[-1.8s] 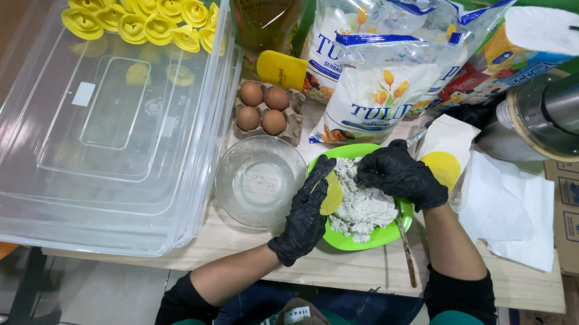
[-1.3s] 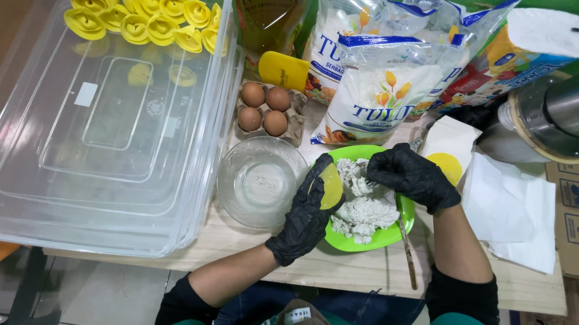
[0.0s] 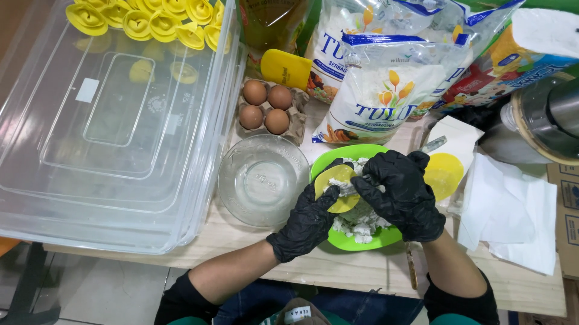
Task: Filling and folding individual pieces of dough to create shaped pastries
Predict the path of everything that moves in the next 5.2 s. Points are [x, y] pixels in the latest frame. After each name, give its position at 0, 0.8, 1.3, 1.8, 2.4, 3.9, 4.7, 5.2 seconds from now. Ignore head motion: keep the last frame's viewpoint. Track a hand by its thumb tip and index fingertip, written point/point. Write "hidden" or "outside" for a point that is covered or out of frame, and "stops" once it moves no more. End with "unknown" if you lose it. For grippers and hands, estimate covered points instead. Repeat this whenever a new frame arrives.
metal fork: [398, 164] [419, 164] [427, 164] [414, 192] [423, 181] [412, 171] [409, 170] [419, 159]
small lump of white filling: [344, 188] [341, 181] [343, 183] [331, 183] [333, 187] [333, 189] [333, 191] [327, 187]
left hand: [346, 187]/[339, 168] [340, 181]/[338, 168] [342, 178]/[342, 165] [337, 180]/[335, 161] [341, 179]/[338, 167] [346, 184]/[338, 165] [348, 191]/[339, 167] [333, 184]/[325, 162]
right hand: [351, 176]/[369, 182] [373, 169]/[380, 178] [372, 172]/[378, 176] [347, 199]/[347, 182] [341, 194]/[360, 189] [349, 186]/[354, 176] [345, 191]/[347, 186] [367, 180]/[368, 177]

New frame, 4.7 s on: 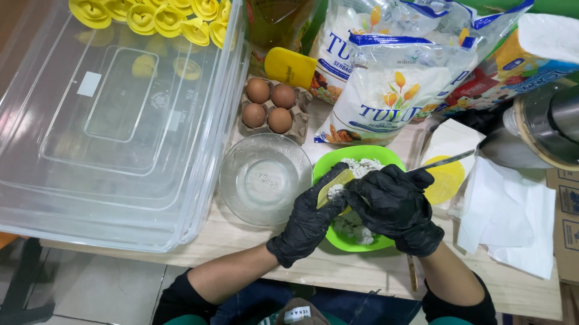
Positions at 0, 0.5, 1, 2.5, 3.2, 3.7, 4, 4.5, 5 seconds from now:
round yellow dough wrapper: [335, 189] [329, 189] [326, 185] stops
metal fork: [412, 172] [422, 160] [427, 151] [415, 152] [416, 151] [434, 151] [411, 153] [406, 150] [399, 150]
small lump of white filling: [335, 190] [328, 187] [324, 184] stops
left hand: [351, 191]/[342, 167] [336, 184]/[328, 162] [331, 184]/[320, 159] [330, 185]/[324, 169] stops
right hand: [347, 191]/[349, 187] [369, 180]/[371, 177] [374, 176]/[370, 163] [355, 184]/[379, 165] [370, 182]/[374, 176] [370, 173]/[395, 163] [356, 168]/[367, 154] [361, 179]/[365, 160] [356, 186]/[360, 176]

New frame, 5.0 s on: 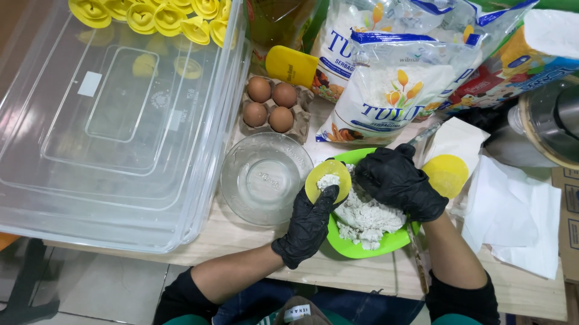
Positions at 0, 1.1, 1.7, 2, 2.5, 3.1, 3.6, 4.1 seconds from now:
round yellow dough wrapper: [328, 182] [339, 188] [333, 191] [331, 184] [334, 185] [337, 194] stops
metal fork: [403, 149] [400, 161] [408, 188] [409, 193] [407, 185] stops
small lump of white filling: [328, 181] [340, 189] [332, 193] [334, 193] [341, 194] [344, 196] [341, 193] [339, 195]
left hand: [333, 185]/[329, 170] [358, 196]/[348, 176] [350, 191]/[342, 176] [333, 182]/[333, 172] [327, 180]/[336, 177] [344, 213]/[338, 185] [347, 201]/[351, 183] [349, 199]/[350, 182]
right hand: [359, 185]/[363, 175] [371, 176]/[371, 171] [350, 191]/[355, 179] [363, 189]/[361, 169] [340, 198]/[341, 177] [351, 206]/[340, 184] [349, 203]/[342, 180] [348, 201]/[343, 180]

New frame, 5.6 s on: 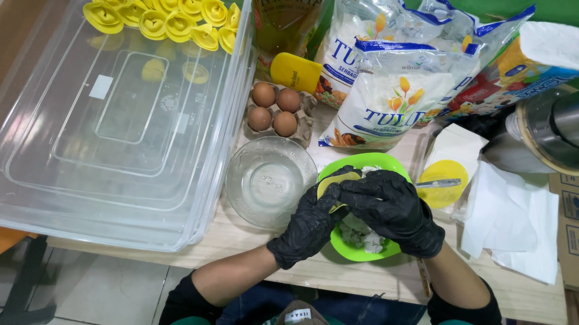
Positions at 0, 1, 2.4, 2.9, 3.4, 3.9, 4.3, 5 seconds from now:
round yellow dough wrapper: [337, 188] [337, 196] [349, 194] [348, 197] [351, 202] [355, 194] [350, 192] [342, 194]
left hand: [347, 190]/[347, 177] [353, 194]/[349, 176] [348, 198]/[343, 187] [351, 204]/[344, 191] [350, 209]/[344, 194] [351, 203]/[347, 191] [353, 198]/[347, 189] [349, 201]/[340, 187]
right hand: [346, 208]/[342, 198] [348, 194]/[358, 183] [352, 200]/[355, 175] [350, 195]/[353, 176] [354, 203]/[359, 189] [356, 199]/[361, 168] [356, 196]/[363, 163] [351, 200]/[353, 183]

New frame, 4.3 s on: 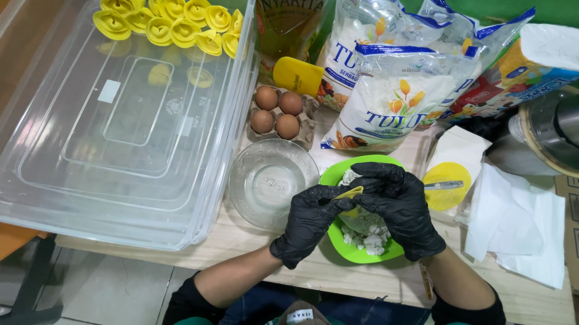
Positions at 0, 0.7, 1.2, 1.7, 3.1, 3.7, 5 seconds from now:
round yellow dough wrapper: [349, 194] [341, 195] [343, 196] [334, 193] [343, 196] [345, 200] [332, 192]
left hand: [352, 200]/[347, 191] [349, 203]/[340, 189] [350, 202]/[341, 188] [346, 193]/[340, 179] [339, 195]/[339, 183] [339, 202]/[341, 191] [338, 186]/[334, 173]
right hand: [356, 198]/[362, 165] [350, 202]/[352, 184] [356, 205]/[358, 180] [354, 205]/[356, 169] [358, 198]/[360, 186] [355, 199]/[358, 189] [345, 200]/[346, 190]

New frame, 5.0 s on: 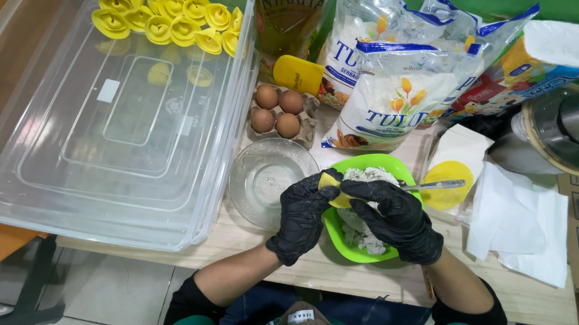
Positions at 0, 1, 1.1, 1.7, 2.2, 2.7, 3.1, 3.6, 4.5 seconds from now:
round yellow dough wrapper: [334, 190] [344, 192] [346, 189] [348, 192] [343, 195] [345, 195] [346, 197] [343, 202] [345, 197]
left hand: [340, 184]/[335, 171] [335, 185]/[326, 181] [338, 187]/[326, 184] [345, 195]/[336, 184] [343, 194]/[337, 182] [344, 192]/[343, 180] [347, 195]/[347, 183] [341, 198]/[335, 179] [360, 203]/[355, 182]
right hand: [346, 198]/[348, 188] [352, 191]/[358, 163] [357, 185]/[362, 159] [352, 194]/[363, 175] [347, 190]/[351, 181] [351, 193]/[356, 185] [346, 192]/[351, 182] stops

